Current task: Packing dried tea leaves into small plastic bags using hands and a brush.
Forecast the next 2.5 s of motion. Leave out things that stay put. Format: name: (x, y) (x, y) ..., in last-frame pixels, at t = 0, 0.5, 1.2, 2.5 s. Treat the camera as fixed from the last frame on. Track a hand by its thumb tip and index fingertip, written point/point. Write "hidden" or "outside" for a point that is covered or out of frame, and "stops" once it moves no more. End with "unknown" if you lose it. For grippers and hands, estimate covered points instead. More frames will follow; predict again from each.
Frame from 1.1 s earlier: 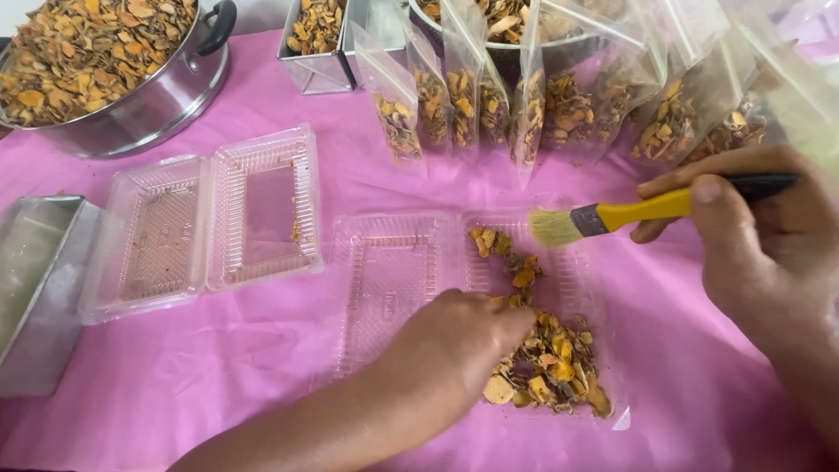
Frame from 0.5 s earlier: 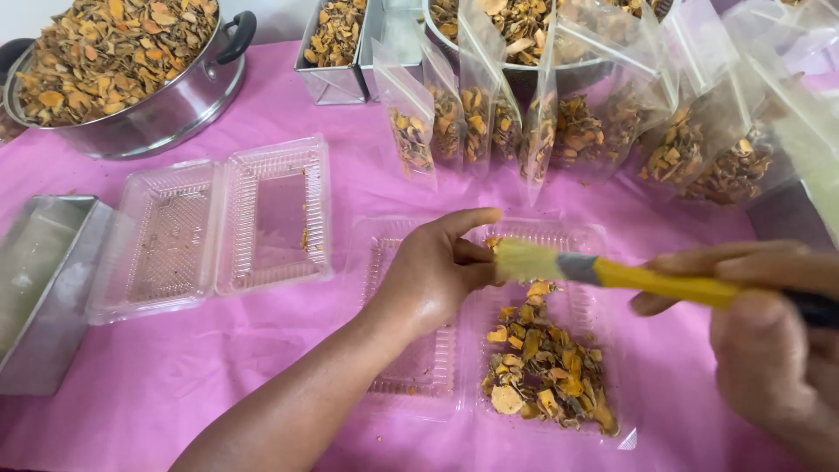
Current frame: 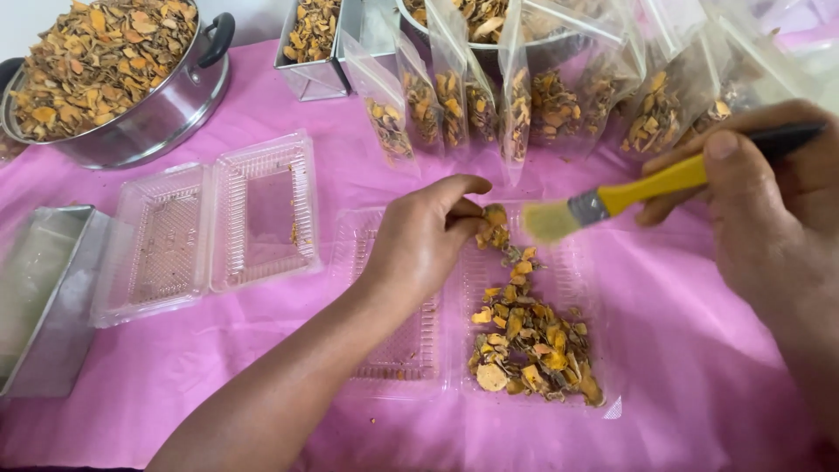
yellow-handled brush: (669, 180) (615, 211) (642, 188) (661, 178)
dried orange tea piece: (494, 216) (512, 234) (512, 234) hidden
left hand: (484, 226)/(492, 189) (504, 324)/(542, 290) (477, 409)/(510, 394) (488, 290)/(511, 301)
right hand: (717, 146)/(707, 141) (650, 178)/(639, 179) (684, 164)/(662, 155) (696, 142)/(686, 148)

